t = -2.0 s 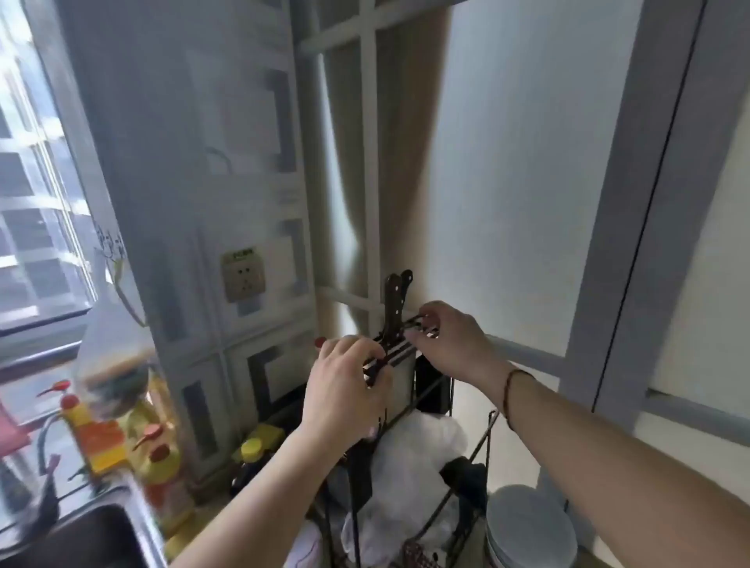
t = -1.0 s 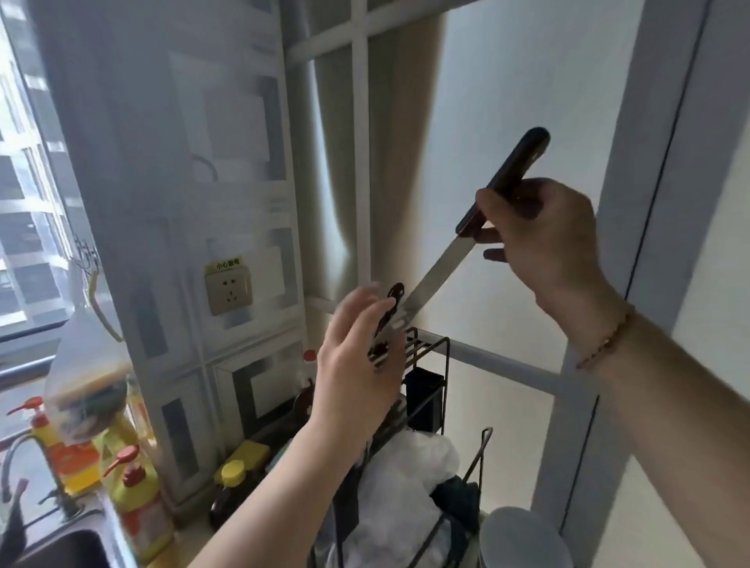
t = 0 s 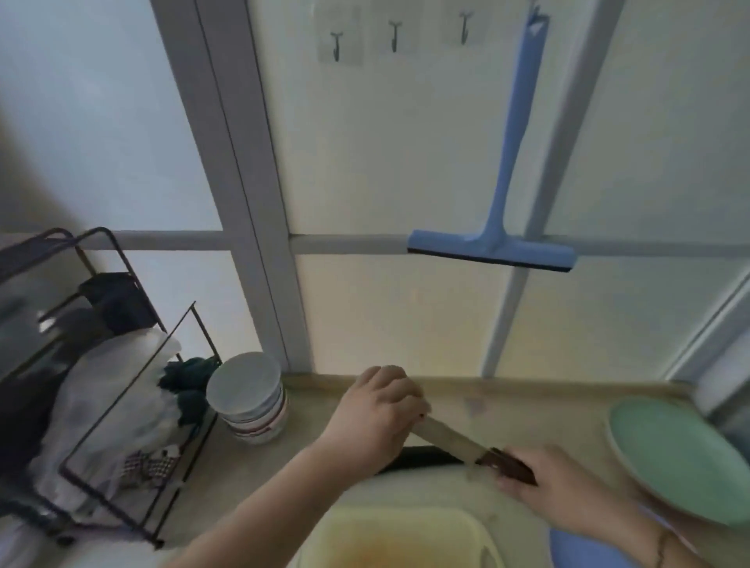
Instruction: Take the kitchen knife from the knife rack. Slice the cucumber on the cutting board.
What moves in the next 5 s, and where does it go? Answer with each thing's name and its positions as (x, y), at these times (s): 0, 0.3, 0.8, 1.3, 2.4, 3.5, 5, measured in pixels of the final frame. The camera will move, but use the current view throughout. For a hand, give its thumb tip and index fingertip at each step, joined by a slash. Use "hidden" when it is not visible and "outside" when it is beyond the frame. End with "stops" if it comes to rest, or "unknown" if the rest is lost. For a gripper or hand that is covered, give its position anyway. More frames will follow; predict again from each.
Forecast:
kitchen knife with brown handle: (464, 449) (551, 485) (547, 497) (535, 516) outside outside outside
long dark green cucumber: (396, 460) (396, 460) (388, 461) (343, 565) outside stops
left hand: (412, 415)/(427, 404) (413, 463)/(412, 426) (398, 460)/(407, 434) outside/(357, 554) outside/(424, 539) outside/(448, 563) outside
right hand: (494, 495)/(508, 499) (551, 547)/(566, 550) (558, 524)/outside (549, 546)/outside outside outside outside

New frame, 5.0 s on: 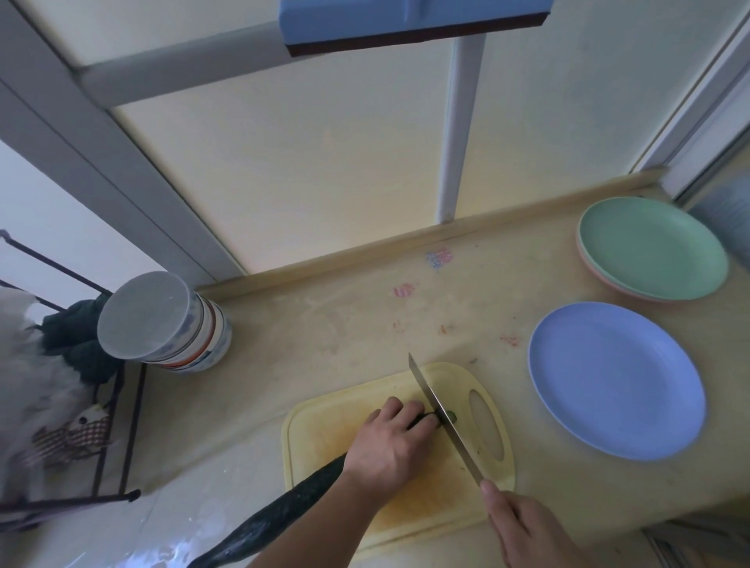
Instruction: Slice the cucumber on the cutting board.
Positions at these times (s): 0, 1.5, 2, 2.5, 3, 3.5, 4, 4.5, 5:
kitchen knife with brown handle: (462, 450) (458, 456) (448, 440) (461, 460) (448, 446) (452, 448) (444, 441) (447, 445) (447, 452)
right hand: (483, 476)/(513, 537) (476, 477)/(497, 535) (462, 462)/(487, 513) (484, 490)/(490, 537) (464, 468)/(485, 525) (468, 475)/(492, 531) (457, 463)/(477, 518) (462, 470)/(489, 524) (464, 483)/(474, 535)

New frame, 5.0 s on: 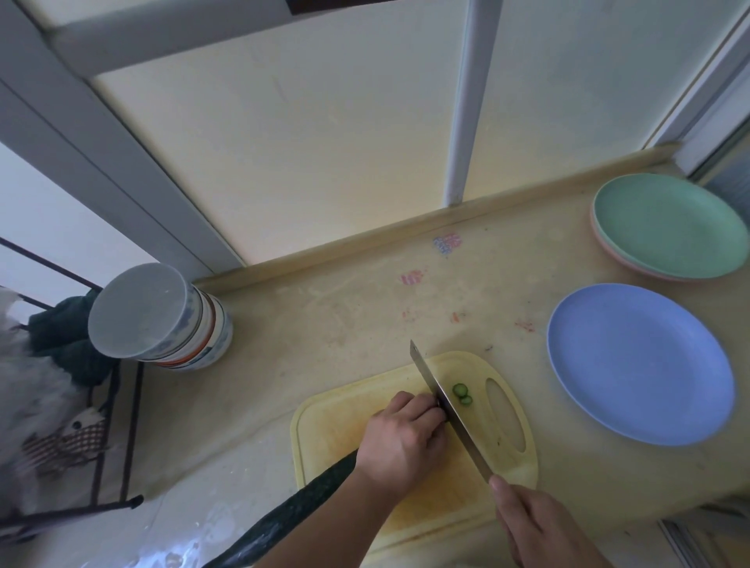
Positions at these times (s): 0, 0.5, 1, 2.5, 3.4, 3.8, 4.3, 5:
kitchen knife with brown handle: (470, 445) (474, 427) (470, 450) (464, 430) (453, 432) (463, 426) (450, 442) (480, 447)
long dark green cucumber: (320, 490) (318, 490) (319, 490) (315, 490) (312, 492) (331, 501) stops
bunch of cucumber slices: hidden hidden hidden hidden hidden (457, 410) (461, 420) (451, 394)
left hand: (437, 423)/(445, 421) (439, 422)/(442, 418) (435, 424)/(438, 423) (435, 425)/(432, 426) (433, 425)/(429, 426) (445, 452)/(436, 448) (471, 426)/(435, 412) (379, 368)/(370, 365)
right hand: (490, 477)/(503, 531) (492, 446)/(516, 502) (490, 481)/(507, 537) (482, 450)/(507, 504) (471, 452)/(495, 503) (488, 469)/(514, 488) (486, 494)/(488, 467) (500, 472)/(538, 521)

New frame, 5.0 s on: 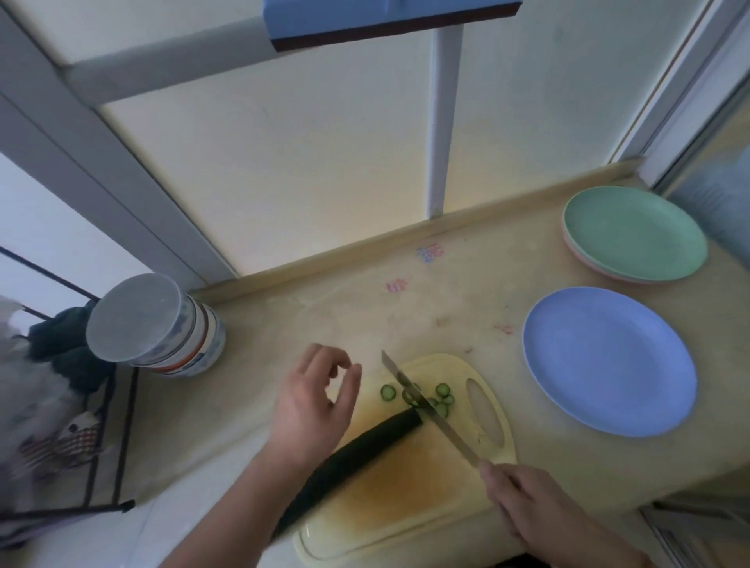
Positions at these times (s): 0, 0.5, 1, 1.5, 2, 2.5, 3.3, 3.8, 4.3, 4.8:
kitchen knife with brown handle: (456, 439) (450, 433) (463, 425) (455, 438) (457, 450) (452, 454) (446, 442) (444, 448) (439, 435) (442, 445)
long dark green cucumber: (322, 478) (298, 491) (309, 485) (317, 476) (309, 485) (308, 490) (304, 492) stops
left hand: (359, 364)/(351, 363) (370, 478)/(379, 435) (385, 464)/(394, 420) (403, 438)/(422, 398) (397, 460)/(417, 417) (402, 460)/(415, 417) (408, 443)/(417, 421) stops
right hand: (474, 462)/(510, 507) (480, 437)/(509, 493) (490, 432)/(517, 484) (470, 459)/(496, 513) (476, 474)/(504, 527) (475, 476)/(498, 527) (466, 465)/(484, 502) (473, 468)/(478, 505) (456, 453)/(482, 504) (460, 470)/(488, 528)

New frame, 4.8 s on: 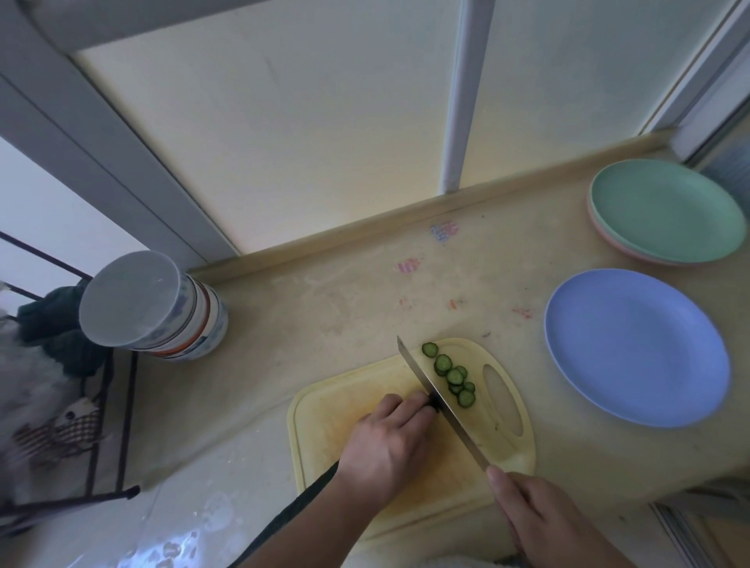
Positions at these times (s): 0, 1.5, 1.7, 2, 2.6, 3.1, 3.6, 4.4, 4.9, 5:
kitchen knife with brown handle: (464, 437) (468, 445) (466, 444) (453, 429) (461, 437) (461, 439) (462, 424) (448, 427) (467, 417) (469, 416)
bunch of cucumber slices: (451, 374) (451, 374) (451, 374) (451, 374) (451, 374) (451, 374) (451, 374) (451, 374) (446, 388) (444, 389)
left hand: (423, 429)/(433, 413) (425, 428)/(434, 411) (423, 428)/(434, 411) (424, 426)/(433, 410) (424, 426)/(433, 414) (425, 424)/(434, 413) (425, 424)/(431, 414) (424, 424)/(433, 410) (429, 441)/(421, 428) (441, 450)/(425, 436)
right hand: (484, 464)/(515, 525) (494, 465)/(509, 520) (490, 472)/(516, 525) (475, 453)/(506, 502) (481, 461)/(516, 515) (482, 460)/(513, 517) (484, 444)/(514, 490) (469, 451)/(498, 499) (493, 457)/(529, 484) (496, 458)/(522, 472)

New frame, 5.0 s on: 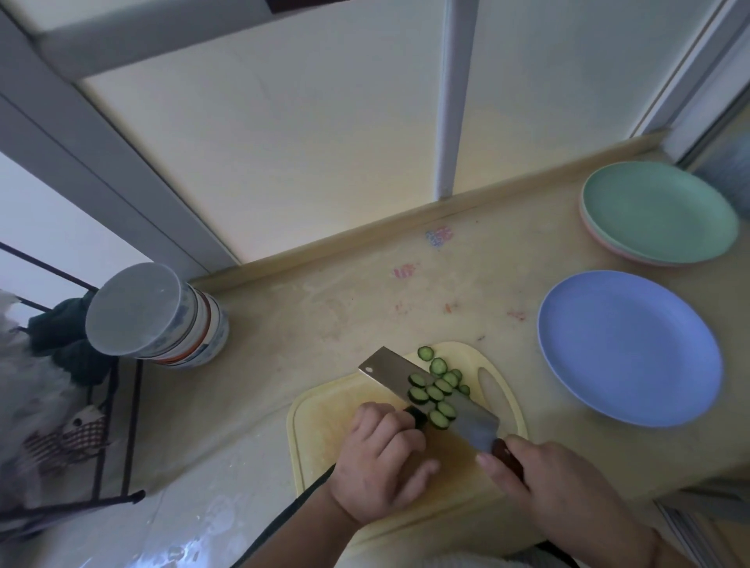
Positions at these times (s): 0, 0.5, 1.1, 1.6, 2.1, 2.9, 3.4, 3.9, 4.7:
kitchen knife with brown handle: (461, 418) (461, 421) (458, 445) (456, 442) (450, 425) (463, 443) (457, 442) (446, 430) (445, 435)
left hand: (433, 452)/(418, 438) (445, 414)/(422, 410) (429, 377)/(423, 376) (440, 373)/(421, 376) (401, 456)/(400, 411) (412, 457)/(424, 407) (409, 456)/(421, 417) (413, 446)/(422, 414) (415, 446)/(425, 418)
right hand: (485, 459)/(514, 473) (487, 473)/(494, 449) (492, 500)/(501, 470) (480, 496)/(501, 476) (476, 445)/(507, 487) (484, 465)/(517, 519) (479, 466)/(514, 518) (465, 450)/(496, 501) (467, 461)/(500, 507)

